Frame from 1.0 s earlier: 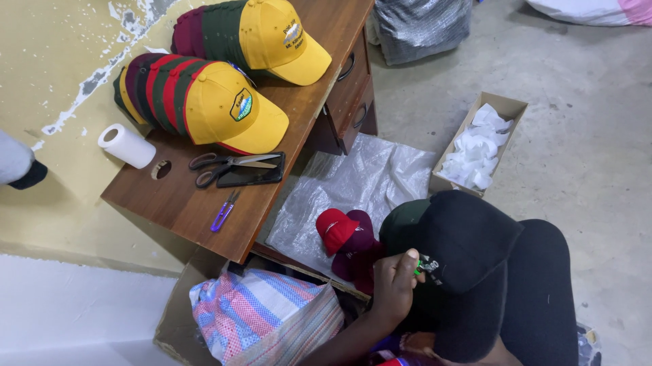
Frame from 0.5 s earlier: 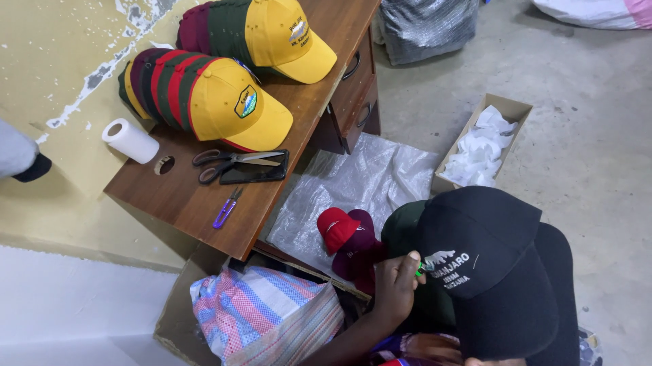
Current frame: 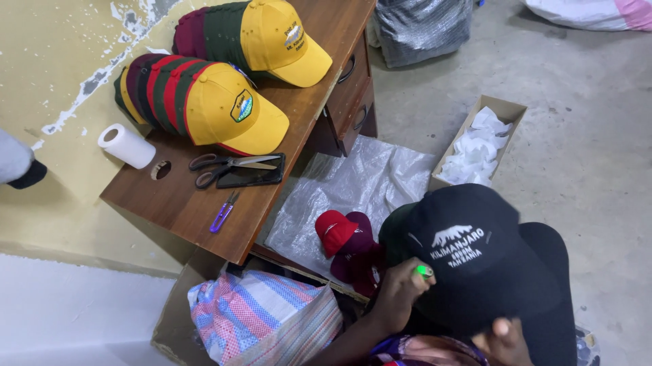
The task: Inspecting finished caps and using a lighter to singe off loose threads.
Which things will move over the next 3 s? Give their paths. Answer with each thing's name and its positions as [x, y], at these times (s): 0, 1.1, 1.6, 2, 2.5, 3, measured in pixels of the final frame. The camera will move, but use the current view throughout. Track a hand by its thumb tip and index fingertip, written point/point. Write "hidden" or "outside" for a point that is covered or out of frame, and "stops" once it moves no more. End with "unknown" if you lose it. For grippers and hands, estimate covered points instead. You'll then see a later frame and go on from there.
black embroidered cap: hidden [310, 236] [326, 252] stops
green lighter: [423, 271] [325, 234] [259, 209] stops
dark green Kilimanjaro cap: [397, 230] [439, 257] [447, 254] [479, 250] [476, 264] [487, 265]
purple thread snips: [223, 212] [223, 212] [223, 212] [223, 212] [313, 228] [405, 244]
left hand: [426, 276]/[433, 286] [324, 236]/[320, 227] [246, 210]/[237, 201] [221, 227]/[218, 226] [419, 228]/[420, 240] [414, 244]/[412, 247]

